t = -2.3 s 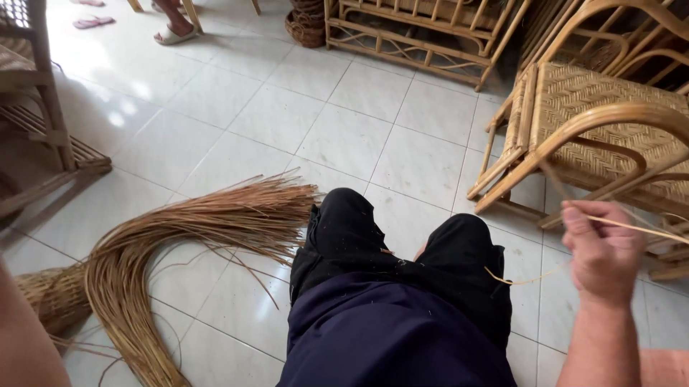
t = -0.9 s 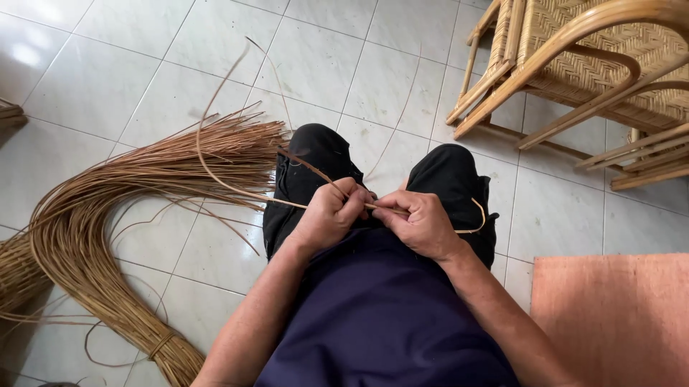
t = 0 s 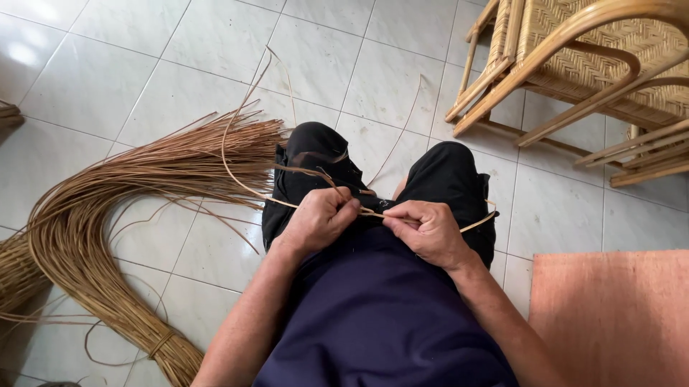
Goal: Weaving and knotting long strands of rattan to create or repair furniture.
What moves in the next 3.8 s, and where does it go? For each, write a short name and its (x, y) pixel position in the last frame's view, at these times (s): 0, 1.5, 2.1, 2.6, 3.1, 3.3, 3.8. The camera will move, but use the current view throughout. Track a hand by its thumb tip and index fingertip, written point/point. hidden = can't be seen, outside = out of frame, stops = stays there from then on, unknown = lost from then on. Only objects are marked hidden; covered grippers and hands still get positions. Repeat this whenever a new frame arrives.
long thin rattan strands: (371, 214) (390, 201) (379, 205) (392, 211) (396, 205) (403, 188) (391, 207)
left hand: (358, 204)/(351, 216) (392, 205)/(377, 200) (364, 182)/(367, 194) (394, 222)/(367, 223) (397, 202)/(379, 216) (416, 190)/(400, 200) (387, 201)/(375, 212)
right hand: (388, 222)/(384, 214) (393, 211)/(391, 215) (387, 213)/(384, 208) (397, 220)/(389, 219) (406, 215)/(395, 210) (414, 201)/(408, 194) (400, 217)/(395, 213)

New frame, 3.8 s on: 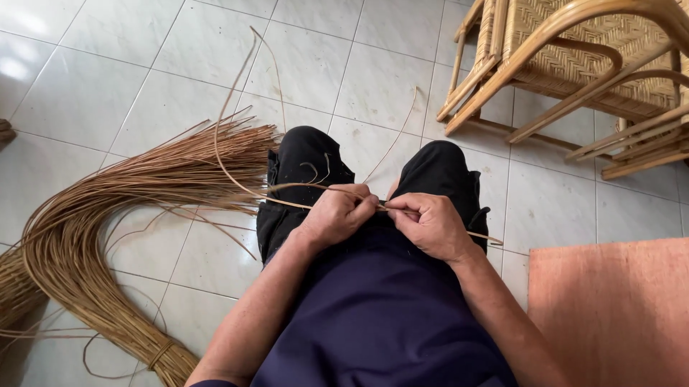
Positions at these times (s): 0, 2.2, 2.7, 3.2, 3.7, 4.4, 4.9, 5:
long thin rattan strands: (382, 207) (530, 102) (340, 178) (351, 200) (362, 218) (376, 216) (389, 185) (380, 187)
right hand: (391, 217)/(386, 213) (522, 115)/(519, 107) (346, 187)/(349, 187) (359, 204)/(365, 207) (372, 222)/(367, 219) (395, 226)/(390, 219) (401, 188)/(401, 189) (403, 188)/(402, 190)

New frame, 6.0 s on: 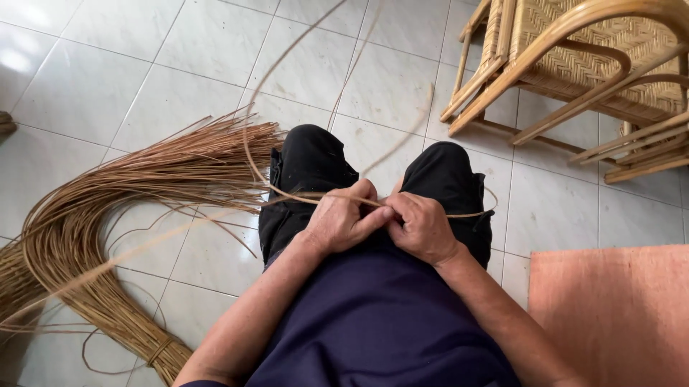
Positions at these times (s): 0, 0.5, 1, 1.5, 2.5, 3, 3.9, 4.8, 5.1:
long thin rattan strands: (376, 203) (376, 210) (366, 212) (365, 213) (394, 179) (374, 198) (368, 208) (385, 206) (386, 214)
left hand: (387, 210)/(371, 207) (375, 205)/(364, 214) (355, 200)/(349, 212) (335, 192)/(331, 204) (333, 142)/(333, 145) (383, 201)/(368, 203) (351, 195)/(342, 204) (389, 214)/(366, 210) (390, 208)/(372, 214)
right hand: (386, 210)/(386, 213) (377, 217)/(376, 214) (376, 220)/(374, 213) (389, 224)/(386, 215) (400, 182)/(397, 183) (379, 209)/(380, 209) (379, 214)/(376, 212) (391, 219)/(391, 216) (385, 221)/(387, 220)

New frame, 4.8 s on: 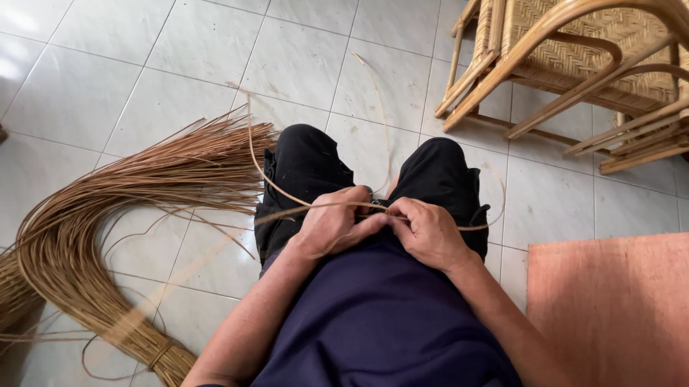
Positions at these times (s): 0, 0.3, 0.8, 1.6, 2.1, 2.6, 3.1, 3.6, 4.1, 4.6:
long thin rattan strands: (381, 207) (382, 216) (377, 217) (374, 208) (373, 212) (373, 215) (383, 204) (369, 208) (372, 213) (366, 215)
left hand: (384, 216)/(362, 212) (386, 210)/(368, 216) (361, 208)/(347, 218) (375, 211)/(356, 214) (362, 201)/(351, 213) (347, 197)/(331, 208) (345, 215)/(345, 208) (380, 212)/(362, 210) (367, 209)/(356, 218) (335, 200)/(329, 210)
right hand: (387, 220)/(387, 217) (382, 222)/(383, 221) (388, 221)/(385, 219) (376, 218)/(381, 219) (379, 217)/(377, 214) (391, 224)/(387, 218) (401, 202)/(403, 202) (374, 212)/(376, 214) (373, 219)/(373, 218) (387, 221)/(383, 220)

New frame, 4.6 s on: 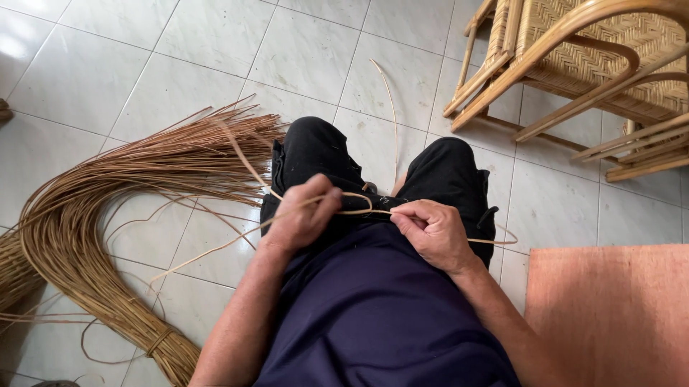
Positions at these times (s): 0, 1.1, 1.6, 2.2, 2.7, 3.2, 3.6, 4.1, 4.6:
long thin rattan strands: (372, 211) (420, 162) (362, 179) (359, 198) (353, 203) (364, 207) (358, 212) (389, 206) (389, 202)
left hand: (342, 194)/(335, 204) (290, 54)/(295, 57) (324, 198)/(308, 149) (364, 201)/(356, 205) (339, 192)/(341, 199) (362, 203)/(348, 209) (351, 203)/(341, 210) (385, 191)/(370, 194) (406, 203)/(386, 211)
right hand: (393, 218)/(390, 216) (452, 182)/(448, 174) (373, 186)/(375, 185) (364, 205)/(369, 210) (362, 207)/(362, 212) (367, 213)/(368, 216) (371, 215)/(368, 217) (394, 214)/(393, 208) (403, 213)/(410, 218)

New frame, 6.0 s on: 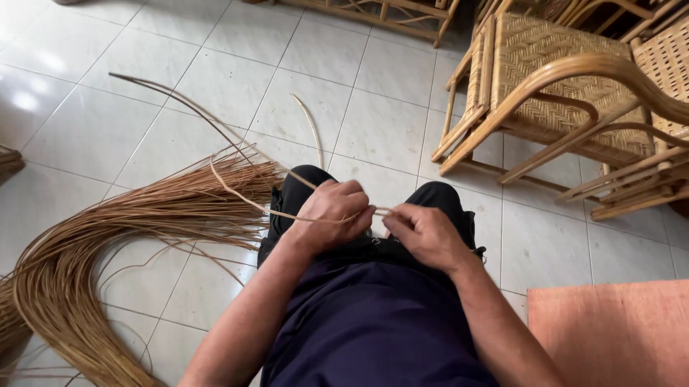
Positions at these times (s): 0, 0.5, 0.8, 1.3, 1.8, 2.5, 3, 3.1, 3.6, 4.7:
long thin rattan strands: (378, 211) (389, 201) (380, 198) (366, 228) (365, 235) (368, 240) (370, 238) (368, 239) (366, 236) (370, 212)
left hand: (378, 212)/(356, 214) (372, 201)/(376, 192) (373, 205)/(367, 197) (370, 226)/(355, 235) (364, 229)/(349, 236) (363, 229)/(349, 236) (370, 234)/(351, 247) (368, 233)/(347, 247) (351, 220)/(343, 236) (372, 196)/(362, 214)
right hand: (388, 223)/(388, 228) (405, 204)/(404, 211) (389, 209)/(387, 209) (371, 236)/(375, 241) (370, 239)/(369, 239) (374, 243)/(372, 239) (373, 247)/(373, 247) (372, 247)/(371, 246) (381, 242)/(376, 241) (378, 218)/(378, 224)

